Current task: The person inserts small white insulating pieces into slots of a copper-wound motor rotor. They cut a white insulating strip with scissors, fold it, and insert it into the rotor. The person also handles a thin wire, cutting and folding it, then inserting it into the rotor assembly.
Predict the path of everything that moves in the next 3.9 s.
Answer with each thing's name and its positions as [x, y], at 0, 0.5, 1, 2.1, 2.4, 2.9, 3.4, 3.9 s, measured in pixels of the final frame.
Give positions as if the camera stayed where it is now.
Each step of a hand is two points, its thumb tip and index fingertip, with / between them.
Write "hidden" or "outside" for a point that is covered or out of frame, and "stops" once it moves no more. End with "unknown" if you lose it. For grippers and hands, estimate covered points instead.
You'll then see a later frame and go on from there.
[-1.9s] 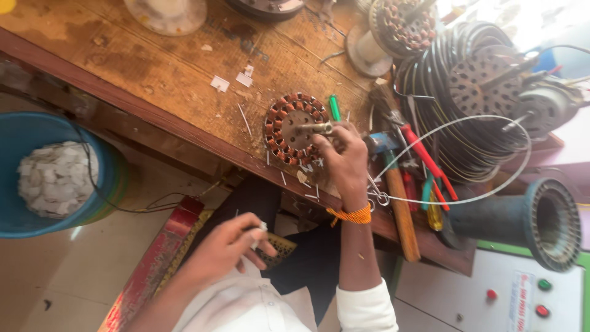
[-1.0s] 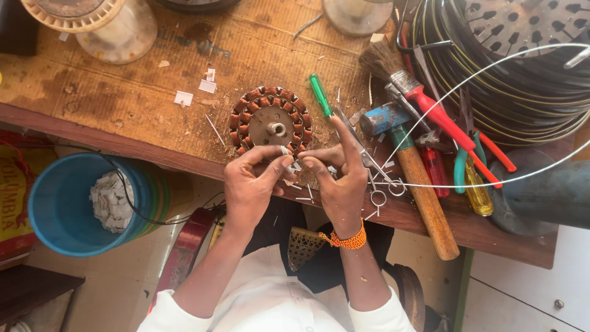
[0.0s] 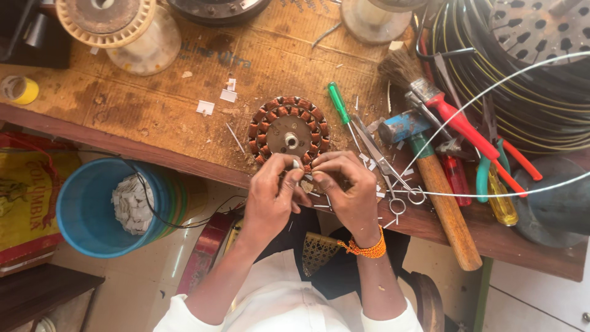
bunch of small white insulating pieces: [297, 164] [274, 165] [278, 156] stops
left hand: [298, 169]/[300, 170] [276, 166]/[276, 160] [273, 156]/[276, 155] [275, 155]/[277, 155] [276, 155]/[280, 155] [280, 159]/[279, 155] [288, 165]/[281, 160] [284, 168]/[289, 162]

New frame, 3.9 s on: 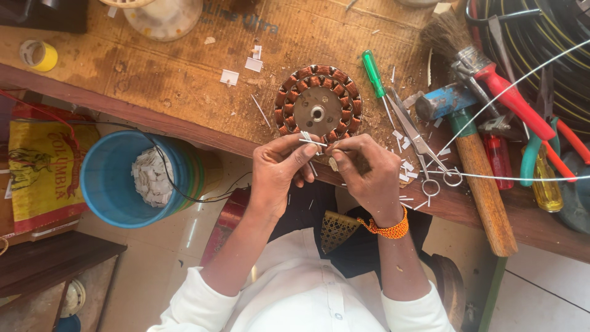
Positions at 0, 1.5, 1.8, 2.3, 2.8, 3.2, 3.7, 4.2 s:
bunch of small white insulating pieces: [306, 136] [303, 138] [307, 138] [309, 138] [309, 138] [313, 141] [313, 139] [321, 141]
right hand: [336, 151]/[338, 148] [327, 147]/[329, 139] [330, 144]/[332, 137] [328, 144]/[332, 140] [328, 144]/[332, 141] [330, 144]/[335, 140] stops

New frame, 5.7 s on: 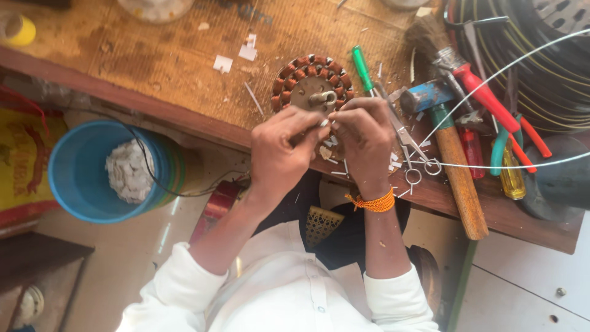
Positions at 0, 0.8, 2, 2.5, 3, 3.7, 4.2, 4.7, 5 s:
copper-wound motor rotor: [312, 94] [312, 94] [308, 101] [313, 104] [308, 106] stops
bunch of small white insulating pieces: [324, 123] [328, 116] [289, 121] [287, 92] [298, 150] [297, 145] [301, 168] [298, 171] [294, 163]
left hand: [323, 130]/[324, 119] [329, 127]/[327, 108] [296, 131]/[296, 122] [297, 104]/[298, 95] [302, 158]/[298, 148] [307, 153]/[310, 147] [299, 168]/[300, 158] [294, 175]/[297, 166] [291, 167]/[293, 158]
right hand: [332, 123]/[336, 116] [338, 116]/[340, 110] [325, 123]/[326, 112] [338, 140]/[342, 136] [316, 149]/[322, 146] [319, 153]/[322, 152] [312, 169]/[319, 160] [308, 178]/[314, 166] [312, 170]/[317, 162]

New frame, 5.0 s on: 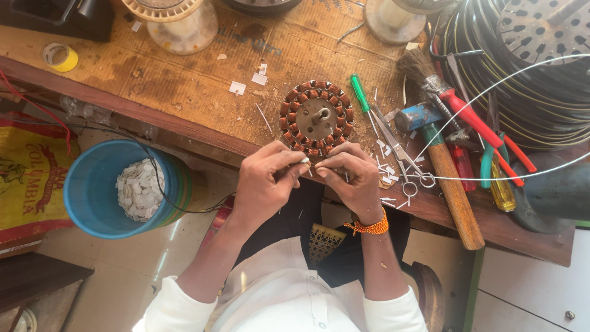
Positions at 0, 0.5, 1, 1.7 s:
bunch of small white insulating pieces: [305, 161] [298, 145] [305, 134] [307, 134]
left hand: [303, 164]/[305, 157] [299, 149]/[302, 142] [306, 133]/[306, 135] [308, 133]/[307, 135]
right hand: [320, 171]/[324, 164] [340, 157]/[343, 154] [334, 154]/[339, 152] [332, 151]/[337, 147]

